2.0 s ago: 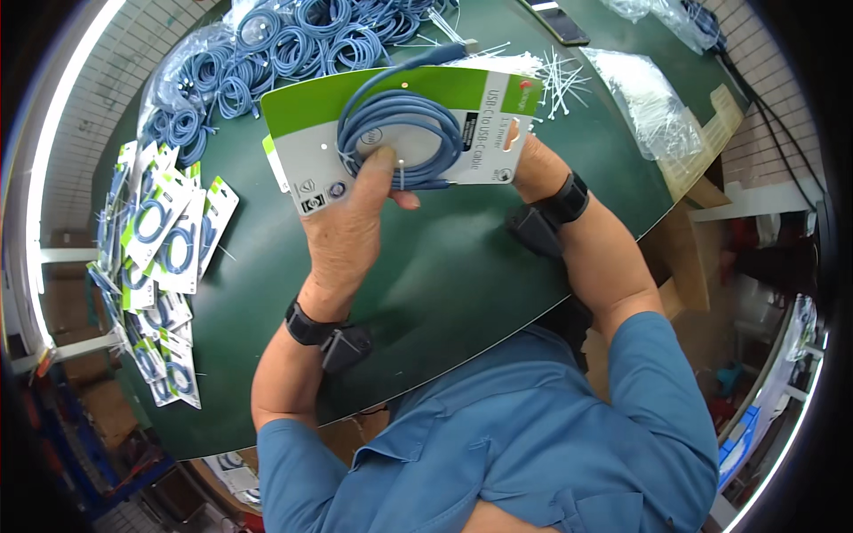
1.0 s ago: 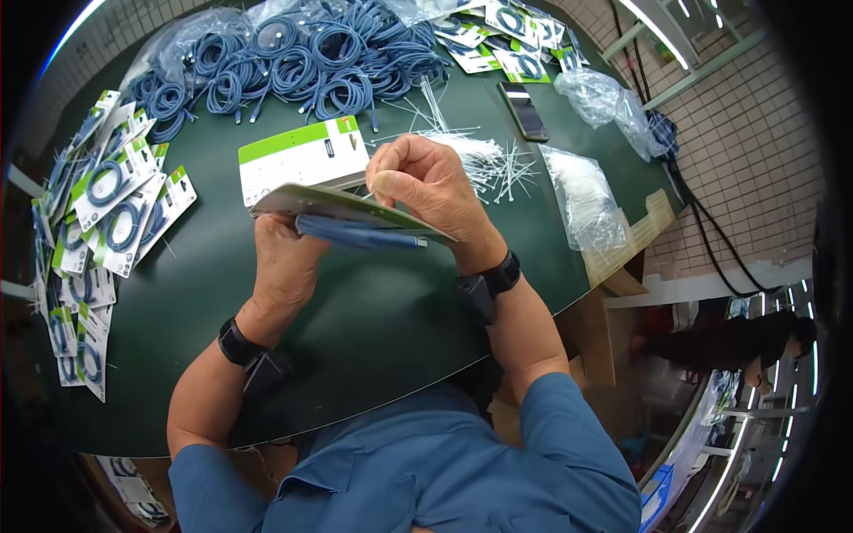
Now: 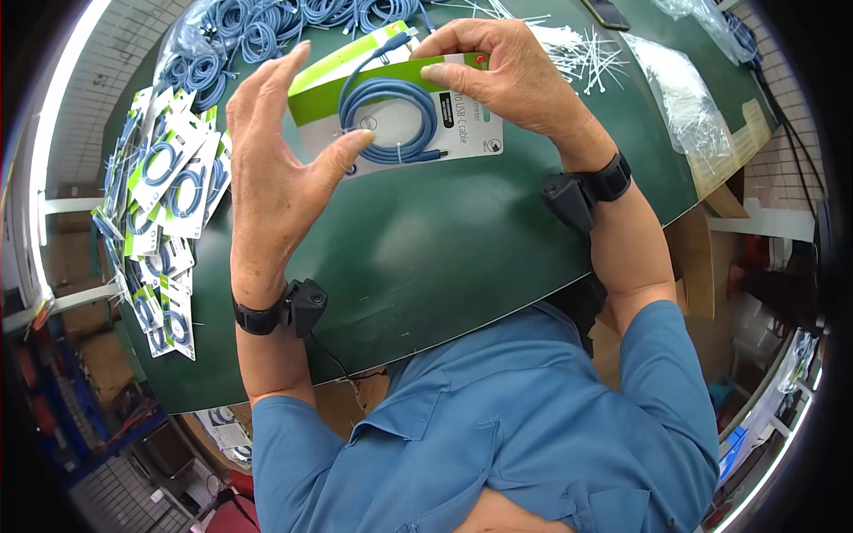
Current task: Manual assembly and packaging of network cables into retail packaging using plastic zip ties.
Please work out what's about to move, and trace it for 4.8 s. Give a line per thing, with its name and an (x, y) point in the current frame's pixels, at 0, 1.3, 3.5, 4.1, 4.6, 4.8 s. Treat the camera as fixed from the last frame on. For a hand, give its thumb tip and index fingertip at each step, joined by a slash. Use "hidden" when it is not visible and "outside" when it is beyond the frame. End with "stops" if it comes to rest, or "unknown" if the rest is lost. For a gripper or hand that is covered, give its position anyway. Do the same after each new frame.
green and white retail card with coiled blue cable: (396, 117) (398, 141) (452, 173) stops
white zip tie: hidden hidden (454, 93) (436, 82) (450, 81) (433, 80)
left hand: (355, 131)/(305, 47) (373, 145)/(369, 134) (417, 179)/(420, 172) (411, 176)/(409, 168) (414, 180)/(412, 171) (417, 182)/(415, 173)
right hand: (428, 69)/(418, 55) (416, 126)/(412, 107) (433, 74)/(429, 73) (429, 76)/(419, 71) (435, 66)/(437, 78) (434, 73)/(435, 79)

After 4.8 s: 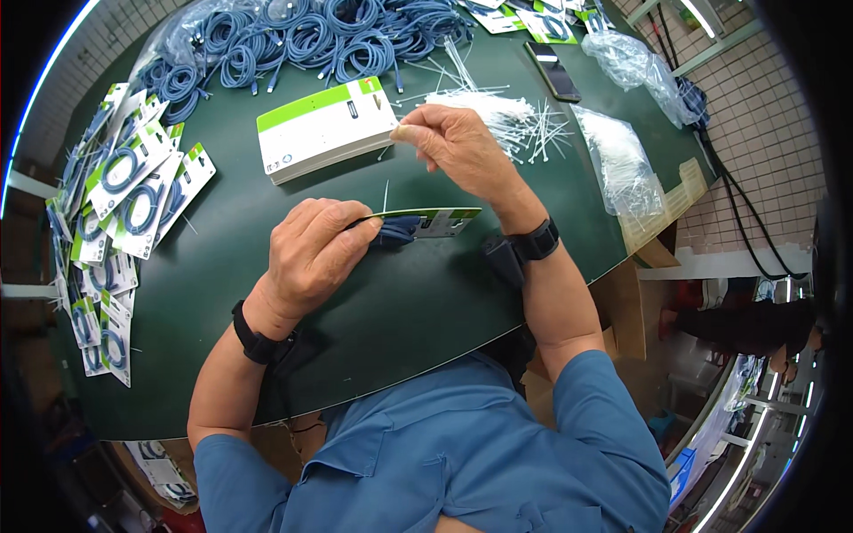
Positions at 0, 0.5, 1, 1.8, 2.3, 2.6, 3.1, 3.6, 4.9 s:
green and white retail card with coiled blue cable: (403, 227) (402, 222) (402, 224) (403, 223) (406, 224) (406, 223) (406, 223) (403, 225) (374, 237)
white zip tie: (397, 137) (388, 161) (382, 174) (384, 205) (382, 204) (385, 216) (384, 224) (384, 221) (349, 182)
left hand: (371, 232)/(373, 223) (365, 222)/(368, 219) (365, 223)/(368, 220) (367, 220)/(371, 219) (372, 222)/(371, 219) (373, 222)/(366, 222) (373, 223)/(364, 226) (367, 224)/(364, 227) (351, 216)/(346, 206)
right hand: (400, 130)/(398, 136) (389, 135)/(384, 142) (379, 156)/(380, 164) (377, 172)/(377, 181) (378, 187)/(376, 191) (378, 187)/(386, 190) (382, 199)/(389, 202) (381, 205)/(382, 201) (353, 179)/(356, 177)

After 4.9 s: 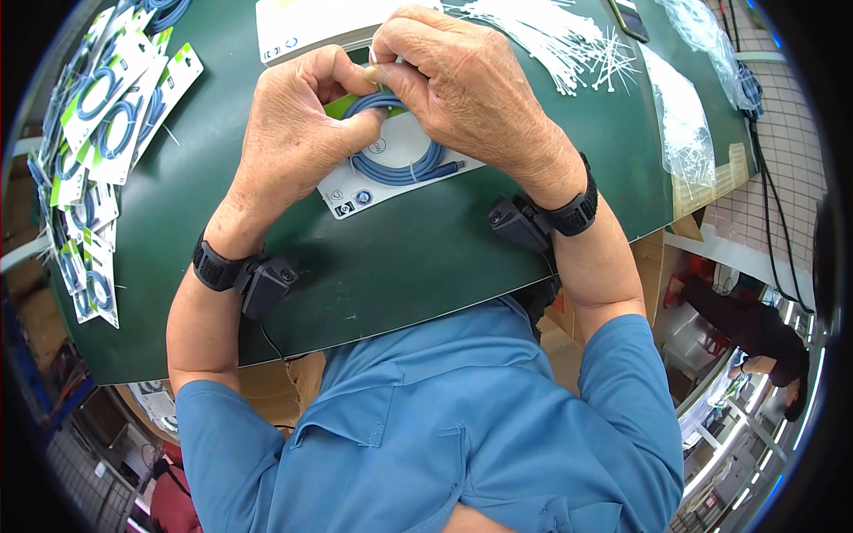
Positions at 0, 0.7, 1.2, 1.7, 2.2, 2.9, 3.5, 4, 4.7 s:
green and white retail card with coiled blue cable: (400, 144) (398, 146) (401, 147) (401, 146) (401, 148) (404, 149) (397, 146) (414, 111) (410, 109)
white zip tie: (373, 69) (372, 78) (378, 66) (383, 59) (368, 64) (375, 64) (368, 59) (409, 43) (418, 23)
left hand: (370, 116)/(366, 102) (368, 117)/(361, 105) (372, 118)/(368, 106) (374, 117)/(372, 105) (369, 113)/(367, 103) (373, 115)/(368, 107) (365, 115)/(360, 104) (375, 77)/(370, 62) (376, 75)/(402, 39)
right hand: (379, 65)/(383, 64) (389, 56)/(396, 53) (394, 38)/(398, 32) (395, 26)/(405, 25) (382, 48)/(390, 46) (385, 54)/(399, 56) (374, 57)/(381, 61) (417, 36)/(379, 20) (442, 67)/(414, 49)

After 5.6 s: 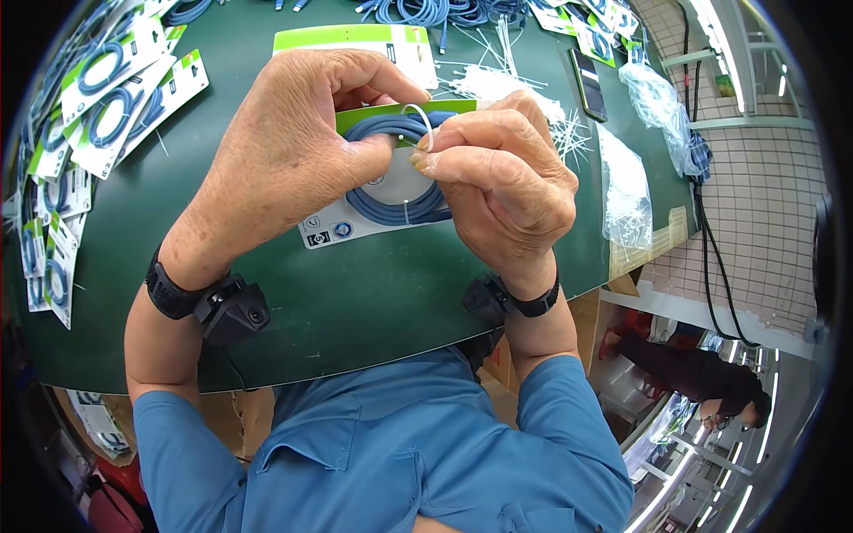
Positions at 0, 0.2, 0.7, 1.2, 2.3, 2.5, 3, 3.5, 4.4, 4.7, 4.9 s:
green and white retail card with coiled blue cable: (397, 175) (397, 176) (398, 173) (390, 173) (424, 180) (422, 177) (431, 199) (428, 198) (415, 212) (412, 200) (409, 202)
white zip tie: (421, 115) (421, 116) (399, 121) (382, 127) (369, 136) (355, 137) (368, 151) (369, 156) (389, 181) stops
left hand: (382, 137)/(418, 104) (382, 141)/(419, 107) (369, 133)/(413, 98) (363, 145)/(399, 109) (354, 144)/(411, 109) (353, 143)/(410, 106) (360, 162)/(426, 122) (357, 162)/(424, 124) (361, 185)/(430, 152) (359, 192)/(423, 160) (359, 192)/(419, 161)
right hand: (420, 156)/(431, 164) (419, 157)/(427, 163) (413, 155)/(406, 156) (402, 166)/(393, 155) (454, 141)/(425, 104) (439, 162)/(408, 108) (452, 177)/(396, 131) (433, 174)/(390, 128) (421, 147)/(425, 139) (413, 144)/(416, 139) (415, 142)/(416, 140)

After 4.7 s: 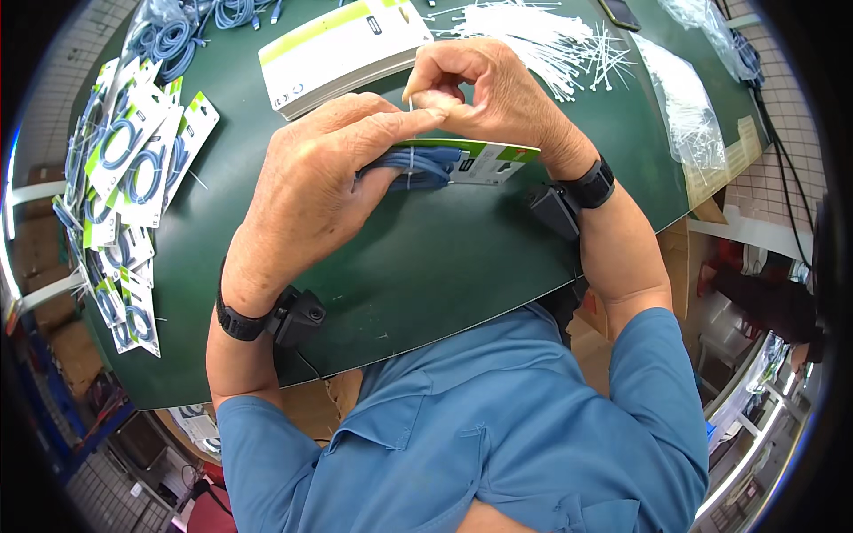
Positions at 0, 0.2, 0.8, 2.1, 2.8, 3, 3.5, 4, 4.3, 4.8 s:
green and white retail card with coiled blue cable: (433, 163) (433, 165) (438, 173) (446, 139) (388, 71) (384, 82) (384, 69) (389, 71) (396, 83) (394, 87)
white zip tie: (411, 144) (412, 143) (414, 143) (410, 127) (335, 97) hidden hidden hidden hidden hidden
left hand: (379, 169)/(429, 120) (382, 169)/(427, 122) (419, 194)/(434, 157) (393, 160)/(417, 121) (344, 83)/(348, 62) (341, 82)/(351, 66) (378, 63)/(373, 39) (386, 69)/(396, 29) (394, 73)/(406, 38) (384, 72)/(389, 42)
right hand: (422, 105)/(424, 99) (426, 102)/(426, 100) (431, 108)/(426, 105) (430, 112)/(434, 113) (401, 83)/(387, 64) (394, 82)/(379, 68) (395, 73)/(384, 51) (399, 67)/(383, 49) (402, 74)/(383, 59) (390, 74)/(378, 63)

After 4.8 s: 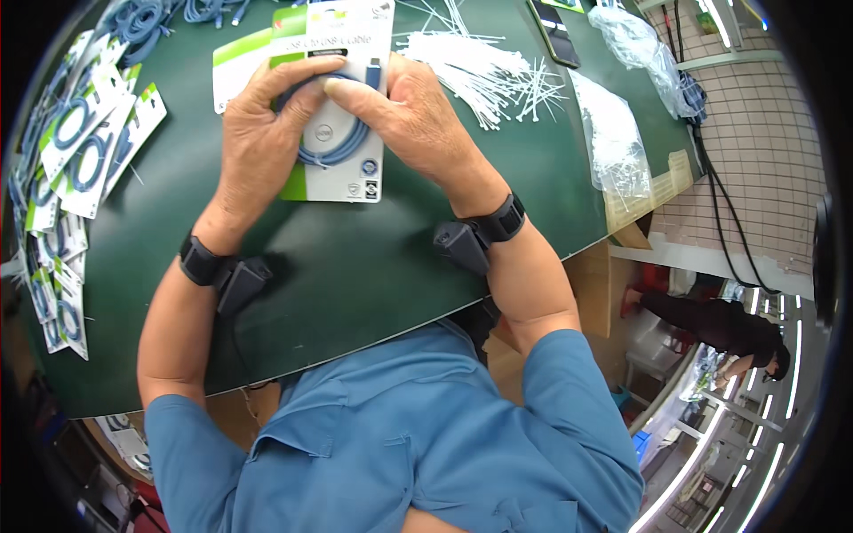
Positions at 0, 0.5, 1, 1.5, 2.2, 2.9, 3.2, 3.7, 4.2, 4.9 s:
green and white retail card with coiled blue cable: (331, 104) (362, 61) (343, 114) (330, 84) (310, 72) (306, 77) (300, 83) (313, 76) (247, 51) (262, 40)
white zip tie: hidden hidden hidden hidden hidden hidden hidden (459, 65) (460, 24) (405, 80)
left hand: (324, 88)/(334, 60) (335, 90)/(342, 67) (325, 119)/(314, 71) (324, 88)/outside (293, 71)/(295, 55) (306, 81)/(297, 65) (319, 81)/(296, 68) (305, 82)/(291, 56) (247, 87)/(226, 59) (269, 62)/(263, 42)
right hand: (329, 91)/(321, 78) (376, 50)/(375, 38) (425, 37)/outside (352, 109)/(357, 67) (431, 42)/(430, 37) (453, 75)/(461, 75) (460, 72)/(465, 71) (456, 67)/(461, 67) (446, 30)/(451, 35) (400, 42)/(389, 30)

